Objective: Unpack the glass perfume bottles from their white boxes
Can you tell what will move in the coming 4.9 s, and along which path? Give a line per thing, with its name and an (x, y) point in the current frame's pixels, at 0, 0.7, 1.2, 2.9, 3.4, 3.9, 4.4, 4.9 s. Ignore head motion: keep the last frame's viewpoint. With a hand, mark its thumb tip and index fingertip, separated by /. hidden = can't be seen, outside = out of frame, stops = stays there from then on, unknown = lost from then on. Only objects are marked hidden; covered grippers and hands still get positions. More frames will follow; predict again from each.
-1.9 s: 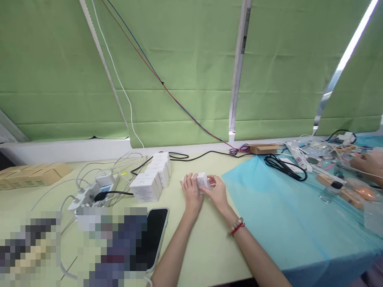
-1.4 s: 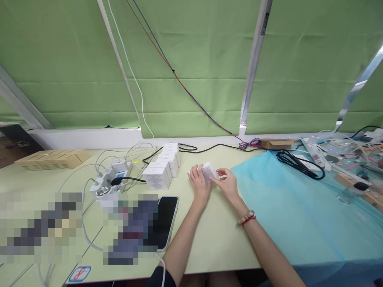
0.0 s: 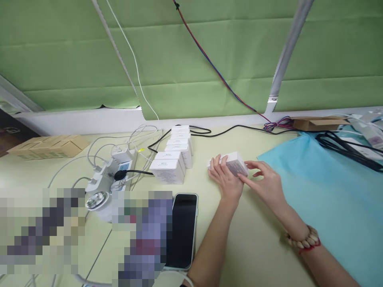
white printed perfume box: (232, 165) (233, 165) (229, 161) (246, 161) (246, 161) (240, 159) (235, 161) (231, 161)

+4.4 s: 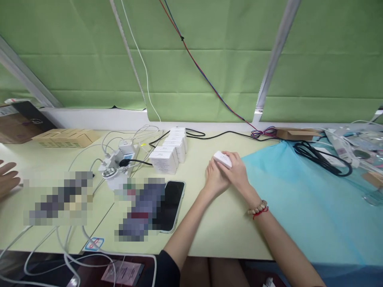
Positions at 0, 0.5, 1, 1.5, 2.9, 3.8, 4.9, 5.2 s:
white printed perfume box: (222, 160) (218, 160) (213, 161) stops
left hand: (232, 176)/(216, 156) (221, 165)/(214, 154) (219, 164)/(209, 157) (219, 164)/(209, 156) (217, 161)/(209, 151) (217, 163)/(212, 152) (216, 161)/(207, 151) (216, 162)/(208, 152)
right hand: (220, 162)/(222, 153) (220, 162)/(223, 158) (217, 164)/(221, 161) (218, 164)/(221, 159) (231, 160)/(227, 154) (219, 168)/(222, 163) (219, 164)/(218, 162) (218, 166)/(221, 165)

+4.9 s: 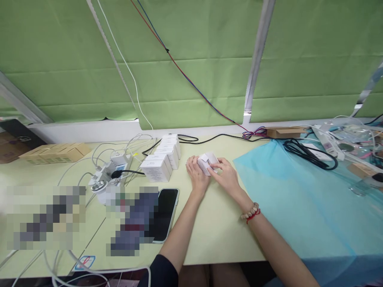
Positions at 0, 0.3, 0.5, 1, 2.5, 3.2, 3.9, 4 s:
white printed perfume box: (206, 163) (206, 164) (206, 163) (204, 163) (201, 161) (198, 159) (196, 158) (195, 158)
gold bottle cap: hidden hidden hidden hidden (224, 162) (224, 169) (220, 173) (220, 173)
small gold spray nozzle: hidden hidden hidden hidden (213, 197) (213, 197) (195, 219) (199, 208)
left hand: (208, 166)/(198, 157) (208, 167)/(199, 158) (208, 167)/(199, 157) (207, 165)/(197, 156) (206, 169)/(196, 153) (205, 166)/(189, 154) stops
right hand: (210, 168)/(209, 167) (210, 171)/(213, 169) (209, 171)/(211, 170) (209, 168)/(208, 167) (222, 163)/(222, 160) (223, 174)/(221, 171) (198, 224)/(195, 220) (204, 210)/(201, 210)

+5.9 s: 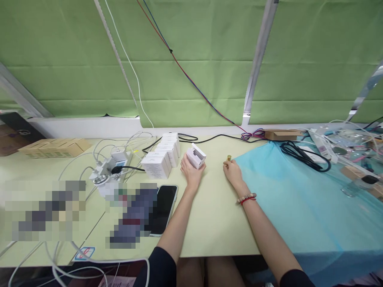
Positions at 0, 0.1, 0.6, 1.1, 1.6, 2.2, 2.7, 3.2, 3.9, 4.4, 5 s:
white printed perfume box: (195, 156) (196, 157) (196, 157) (197, 157) (206, 163) (209, 166) (205, 167) (204, 164) (200, 162) (198, 162) (194, 161)
left hand: (202, 164)/(187, 153) (203, 164)/(187, 153) (204, 164)/(188, 153) (204, 163)/(188, 153) (209, 166)/(201, 154) (212, 169)/(207, 155) (212, 169)/(212, 157) (218, 175)/(215, 158) (209, 169)/(208, 156) (208, 168)/(206, 156) (203, 168)/(203, 155)
right hand: (225, 166)/(223, 165) (227, 166)/(223, 166) (226, 165)/(224, 165) (226, 167)/(223, 165) (217, 159)/(215, 160) (212, 172)/(208, 170) (218, 168)/(213, 167) (216, 168)/(213, 164) (218, 168)/(213, 164) (220, 168)/(215, 166) (221, 167)/(216, 163)

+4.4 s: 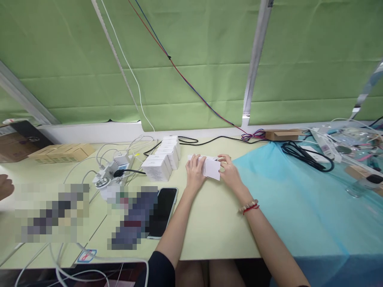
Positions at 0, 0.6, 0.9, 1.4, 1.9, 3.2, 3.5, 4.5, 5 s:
white printed perfume box: (195, 164) (191, 163) (188, 162) (184, 160) (184, 160) (184, 160) (188, 159) (197, 156) (197, 165)
plain white inner cardboard sleeve: (212, 168) (211, 166) (211, 165) (212, 167) (212, 165) (196, 158) (204, 158) (230, 147) (219, 162)
round glass perfume bottle: hidden hidden hidden hidden hidden (219, 169) (221, 168) (224, 161) (224, 161)
left hand: (208, 170)/(205, 158) (203, 170)/(203, 156) (197, 169)/(198, 155) (215, 172)/(211, 156) (211, 169)/(211, 156) (203, 162)/(194, 157) (205, 161)/(198, 156) (196, 161)/(191, 156) (193, 162)/(187, 162)
right hand: (220, 170)/(215, 168) (220, 169)/(216, 164) (224, 167)/(219, 159) (220, 165)/(217, 159) (222, 163)/(219, 159) (223, 162)/(224, 161) (225, 160)/(225, 159) (235, 154)/(245, 150) (224, 155)/(233, 149)

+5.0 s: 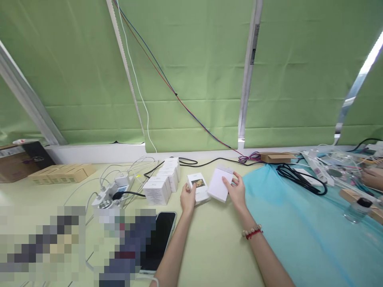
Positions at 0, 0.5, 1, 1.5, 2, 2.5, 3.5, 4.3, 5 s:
white printed perfume box: (198, 187) (193, 184) (199, 185) (192, 185) (188, 185) (189, 186) (189, 186) (189, 186) (190, 191)
plain white inner cardboard sleeve: (220, 184) (208, 191) (217, 176) (212, 186) (213, 207) (219, 220) (222, 219) (224, 214) (231, 205)
left hand: (195, 184)/(189, 184) (203, 181)/(204, 183) (210, 197)/(209, 187) (201, 189)/(191, 181) (202, 187)/(202, 183) (219, 198)/(217, 204) (219, 198)/(221, 193) (221, 197)/(217, 196) (201, 192)/(197, 190)
right hand: (224, 178)/(232, 172) (211, 188)/(212, 182) (220, 181)/(222, 179) (220, 183)/(218, 187) (217, 195)/(222, 207) (225, 186)/(230, 175) (225, 190)/(219, 193) (225, 184)/(223, 180) (222, 202)/(218, 190)

